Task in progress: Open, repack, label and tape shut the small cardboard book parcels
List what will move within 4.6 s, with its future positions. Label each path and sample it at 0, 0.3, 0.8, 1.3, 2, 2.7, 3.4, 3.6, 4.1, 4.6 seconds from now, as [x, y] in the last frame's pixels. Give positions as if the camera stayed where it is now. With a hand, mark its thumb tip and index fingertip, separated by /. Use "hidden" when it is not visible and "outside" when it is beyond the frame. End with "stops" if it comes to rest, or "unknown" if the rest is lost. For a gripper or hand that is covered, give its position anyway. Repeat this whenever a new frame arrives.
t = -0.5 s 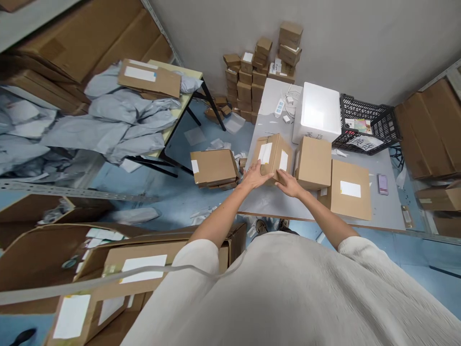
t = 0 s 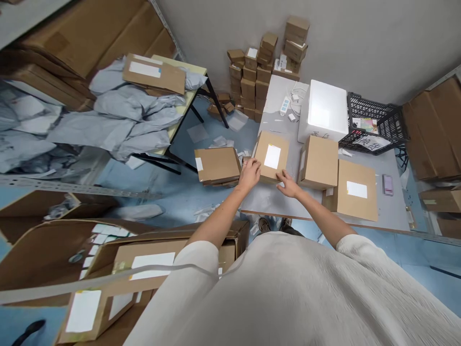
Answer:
cardboard parcel with plain top: [320, 162] [320, 162] [320, 161] [315, 160] [299, 160] [301, 160] [297, 158] stops
left hand: [259, 170]/[263, 164] [262, 177]/[263, 167] [287, 178]/[294, 169] [294, 186]/[305, 177] [279, 186]/[285, 173] [277, 183]/[285, 176] [309, 187]/[315, 183] [321, 193]/[326, 186] [328, 208]/[333, 191] [320, 199]/[332, 187]
right hand: [277, 186]/[277, 174] [278, 184]/[276, 175] [318, 176]/[318, 170] [320, 178]/[324, 168] [306, 179]/[308, 168] [314, 183]/[315, 176] [347, 190]/[346, 182] [353, 192]/[352, 183] [355, 196]/[355, 188] [353, 194]/[354, 187]

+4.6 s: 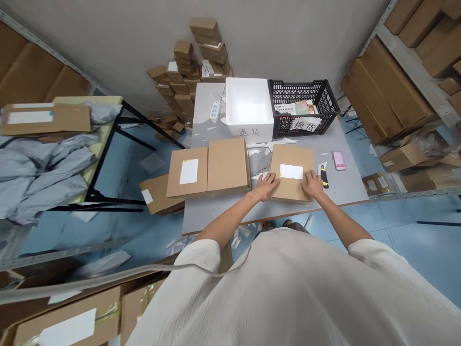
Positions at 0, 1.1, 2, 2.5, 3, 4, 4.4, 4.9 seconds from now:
long taped cardboard parcel with white labels: [292, 173] [294, 168] [295, 171] [296, 172] [299, 160] [301, 170] [302, 165] [301, 160]
left hand: [269, 199]/[280, 182] [274, 180]/[269, 175] [272, 165]/[266, 158] [271, 158]/[261, 154] [269, 156]/[264, 153] [273, 175]/[263, 157] unknown
right hand: [302, 182]/[304, 175] [310, 161]/[311, 154] [314, 162]/[314, 155] [315, 155]/[317, 150] [326, 150]/[321, 149] [321, 165]/[322, 151] [322, 159]/[326, 145] [324, 156]/[326, 152]

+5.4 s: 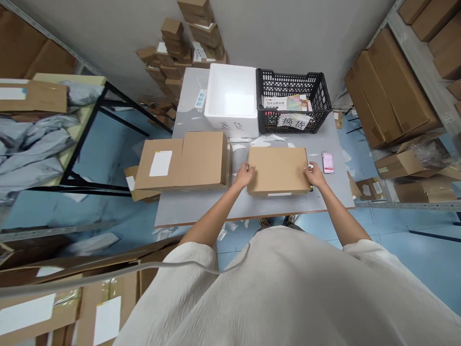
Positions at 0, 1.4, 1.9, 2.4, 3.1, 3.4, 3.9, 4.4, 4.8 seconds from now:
long taped cardboard parcel with white labels: [278, 170] [281, 153] [283, 159] [276, 156] [255, 148] [257, 150] [279, 143] [293, 152] [293, 149]
left hand: [253, 166]/[249, 165] [251, 142]/[242, 138] [258, 164]/[256, 150] [284, 168]/[283, 155] [270, 157]/[274, 142] [270, 160]/[277, 145] [282, 152]/[285, 139] [277, 155]/[278, 144] [272, 156]/[272, 146]
right hand: [303, 169]/[308, 162] [312, 146]/[317, 144] [309, 160]/[309, 157] unknown

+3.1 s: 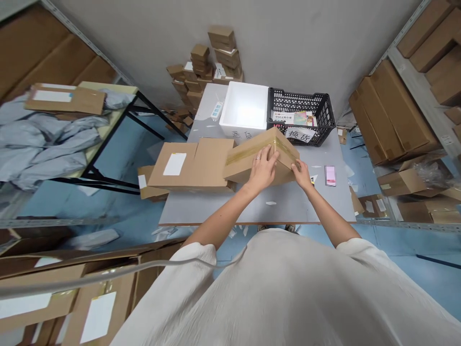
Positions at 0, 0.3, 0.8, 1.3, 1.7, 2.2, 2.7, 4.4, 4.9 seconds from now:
long taped cardboard parcel with white labels: [262, 157] [264, 159] [285, 153] [297, 162] [297, 159] [294, 164] [285, 161] [281, 161] [283, 169]
left hand: [275, 166]/[280, 152] [275, 168]/[283, 155] [287, 161]/[290, 150] [282, 164]/[283, 154] [277, 165]/[278, 155] [275, 171]/[274, 162] [285, 174]/[289, 165] [266, 161]/[266, 150] [255, 174]/[253, 160]
right hand: [290, 162]/[292, 157] [294, 166]/[297, 166] [309, 166]/[317, 162] [314, 167]/[326, 158] [313, 165]/[324, 153] [314, 165]/[321, 156] [307, 161]/[310, 155] [303, 174]/[310, 167] [305, 175]/[309, 167]

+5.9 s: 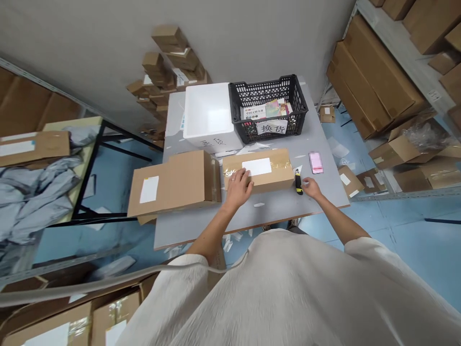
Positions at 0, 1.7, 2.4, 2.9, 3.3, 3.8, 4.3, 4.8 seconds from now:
black and yellow utility knife: [298, 182] hidden [272, 163] [244, 168] [243, 169] [240, 170] [240, 171] [253, 167]
left hand: [251, 182]/[251, 172] [250, 184]/[251, 174] [241, 186]/[246, 180] stops

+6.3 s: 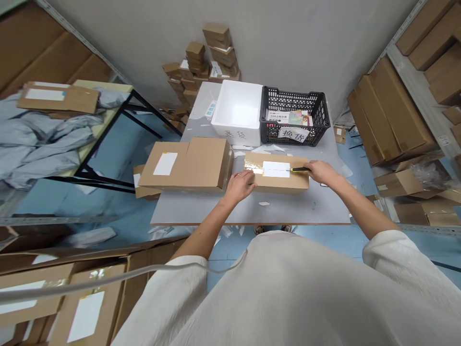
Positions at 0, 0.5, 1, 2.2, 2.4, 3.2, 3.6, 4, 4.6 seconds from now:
black and yellow utility knife: [300, 169] [318, 170] [329, 170] [323, 171] [322, 171] [314, 172] [318, 174] [321, 176] [322, 178]
left hand: [254, 184]/[257, 174] [253, 183]/[256, 174] [255, 182]/[260, 172] [281, 188]/[288, 171] [282, 188]/[288, 171] [281, 188]/[289, 172] [281, 188]/[288, 172] [282, 187]/[288, 171] [286, 171]/[291, 159]
right hand: [303, 171]/[303, 170] [323, 173]/[320, 171] [333, 173]/[330, 172] [324, 175]/[325, 177] [323, 174]/[324, 177] [318, 174]/[314, 173] [318, 178]/[316, 180] [322, 179]/[325, 182] [322, 179]/[316, 175]

